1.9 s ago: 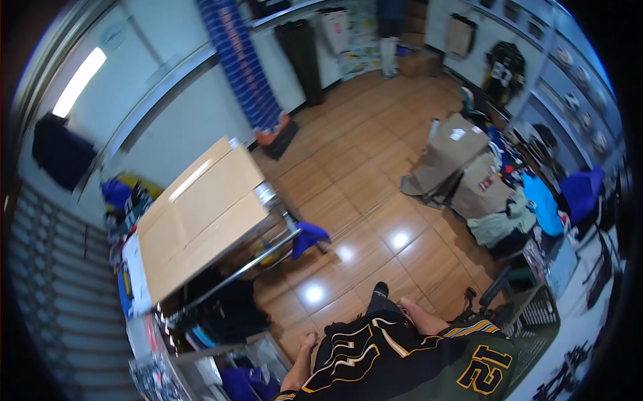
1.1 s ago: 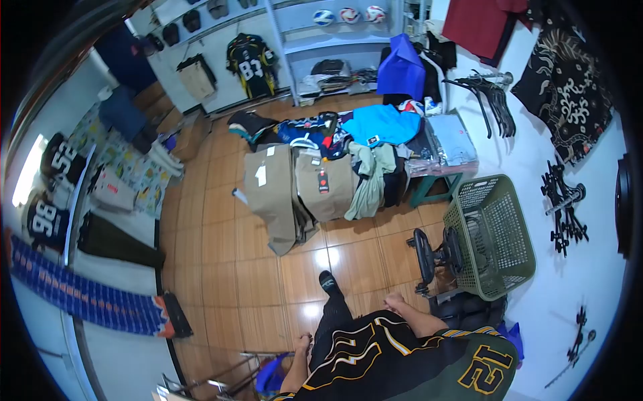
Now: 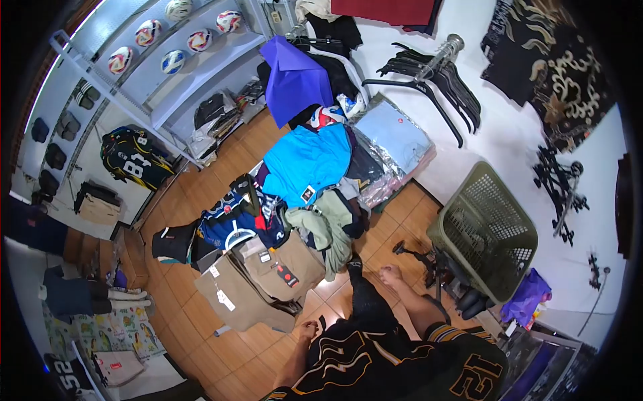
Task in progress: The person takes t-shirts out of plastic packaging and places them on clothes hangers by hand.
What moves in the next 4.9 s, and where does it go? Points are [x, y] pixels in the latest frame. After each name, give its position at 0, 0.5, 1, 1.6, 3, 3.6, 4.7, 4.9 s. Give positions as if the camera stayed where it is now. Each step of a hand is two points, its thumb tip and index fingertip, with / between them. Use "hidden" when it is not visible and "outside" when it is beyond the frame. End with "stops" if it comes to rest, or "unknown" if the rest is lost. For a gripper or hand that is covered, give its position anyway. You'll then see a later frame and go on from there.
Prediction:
navy t-shirt with yellow tag: [361, 161] [361, 161] [363, 166] [359, 154] [275, 398] outside outside outside
clear plastic packaging bag: [363, 163] [363, 163] [365, 168] [361, 156] [279, 395] outside outside outside
left hand: [315, 321]/[317, 321] [308, 267]/[308, 269] [310, 279]/[310, 283] [305, 258]/[304, 262] outside outside outside outside
right hand: [381, 270]/[379, 268] [376, 181]/[380, 180] [377, 178]/[384, 171] [371, 162]/[376, 158] [267, 380]/[261, 376] outside outside outside

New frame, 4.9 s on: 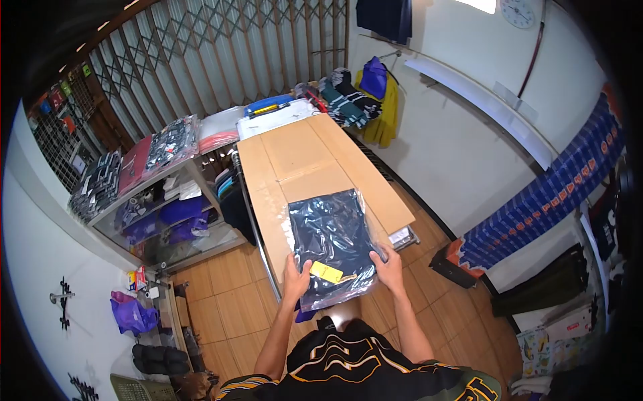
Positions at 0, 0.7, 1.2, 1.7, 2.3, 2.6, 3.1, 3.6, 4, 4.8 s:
navy t-shirt with yellow tag: [331, 244] [322, 193] [320, 177] stops
clear plastic packaging bag: [331, 247] [321, 202] [318, 186] stops
left hand: [308, 261]/[299, 252] [300, 223]/[285, 214] [306, 206]/[284, 198] [358, 218]/[353, 210] [362, 211]/[361, 210] [363, 210]/[362, 208] [366, 208]/[365, 206] [360, 211]/[358, 206] [353, 206]/[348, 198] [339, 223]/[335, 215]
right hand: [371, 253]/[377, 243] [360, 221]/[365, 204] [360, 200]/[370, 189] [370, 212]/[367, 213] [367, 212]/[365, 214] [369, 209]/[367, 212] [370, 209]/[370, 213] [367, 211]/[371, 212] [367, 215]/[373, 211] [359, 219]/[366, 211]

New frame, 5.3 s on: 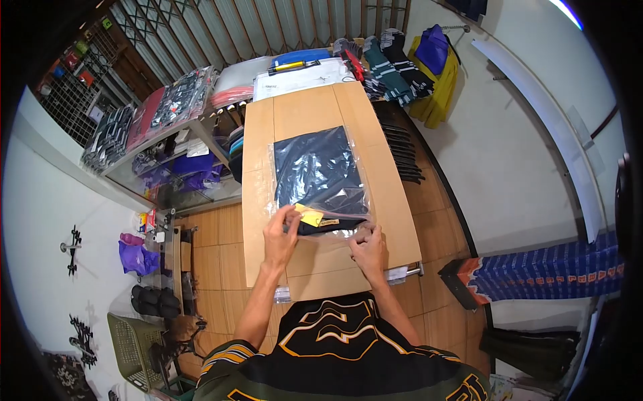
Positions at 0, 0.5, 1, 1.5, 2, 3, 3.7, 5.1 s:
navy t-shirt with yellow tag: [318, 180] [318, 180] [318, 180] [322, 182] [327, 205] [328, 216] [324, 213] [365, 209]
clear plastic packaging bag: [318, 181] [316, 178] [321, 184] [322, 182] [327, 181] [321, 184] [293, 124] [146, 282]
left hand: [298, 216]/[294, 208] [277, 185]/[271, 175] [308, 210]/[305, 197] [294, 157]/[276, 143] [292, 155]/[274, 143] [270, 145]/[269, 150] [228, 61]/[233, 64] [110, 269]/[116, 273]
right hand: [353, 239]/[367, 226] [353, 239]/[365, 228] [343, 241]/[347, 240] [326, 233]/[327, 223] [336, 251]/[336, 247] [329, 266]/[339, 241] [324, 266]/[338, 238] [170, 248]/[173, 253]

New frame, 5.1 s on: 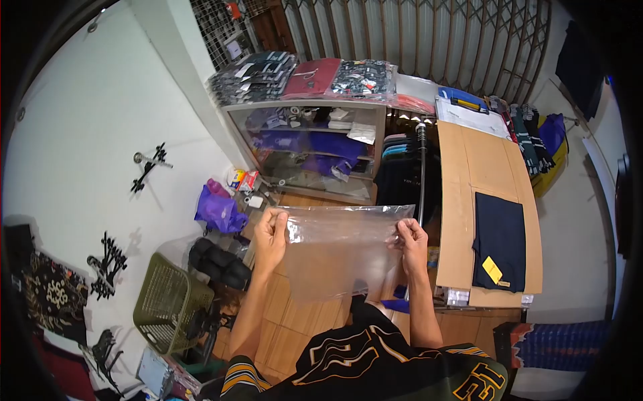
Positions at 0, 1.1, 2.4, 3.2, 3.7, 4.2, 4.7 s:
clear plastic packaging bag: [344, 249] [387, 142] [428, 80] [415, 87] stops
left hand: [284, 212]/[287, 220] [353, 104]/[356, 107] [409, 45]/[409, 47] [411, 90]/[414, 84] [405, 104]/[408, 101] [405, 109]/[408, 101] [408, 112]/[406, 101]
right hand: [402, 221]/[396, 227] [436, 123]/[431, 127] [456, 57]/[464, 58] [416, 91]/[419, 88] [420, 88]/[423, 85] [423, 100]/[426, 96] [421, 103]/[427, 101]

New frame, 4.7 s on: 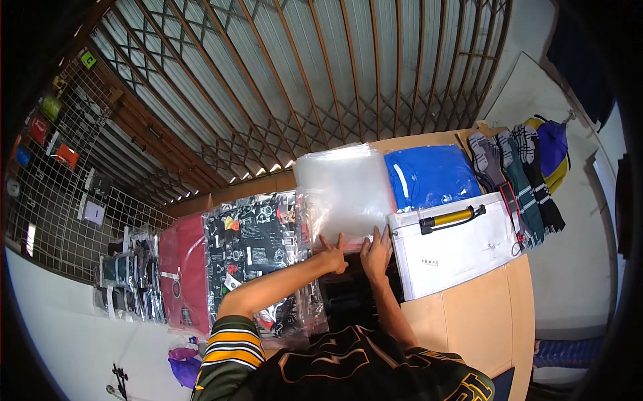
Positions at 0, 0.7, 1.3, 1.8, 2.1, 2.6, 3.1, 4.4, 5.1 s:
navy t-shirt with yellow tag: [503, 383] [503, 383] [503, 383] [503, 383] [503, 383] [503, 383] [503, 383] [503, 383] [467, 397]
left hand: [347, 267]/[340, 235] [364, 282]/[355, 244] [300, 391]/[306, 370] outside/[317, 395] outside outside outside outside outside
right hand: [367, 240]/[375, 227] [357, 270]/[377, 255] [345, 364]/[349, 361] outside outside outside outside outside outside

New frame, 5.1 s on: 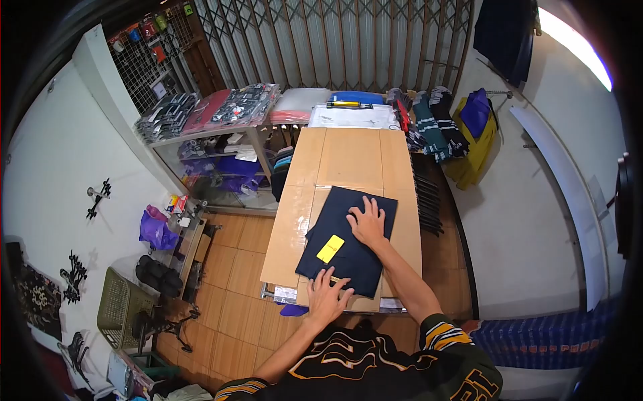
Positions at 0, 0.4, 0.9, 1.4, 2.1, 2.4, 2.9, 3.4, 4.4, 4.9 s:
navy t-shirt with yellow tag: [348, 239] [356, 232] [362, 238] [347, 246] [350, 250] [349, 251] [344, 256] [343, 381] outside [345, 396]
left hand: [351, 292]/[348, 280] [325, 260]/[315, 246] [322, 221]/[311, 199] [331, 208]/[325, 192] [330, 208]/[329, 198] [324, 211]/[326, 206] [305, 293]/[301, 287] outside outside [208, 372]/[206, 364]
right hand: [349, 218]/[352, 211] [376, 219]/[382, 216] [377, 254]/[386, 253] [349, 268]/[355, 265] [380, 213]/[383, 208] [383, 224]/[387, 219] [382, 300]/[388, 295] outside outside [479, 382]/[482, 375]

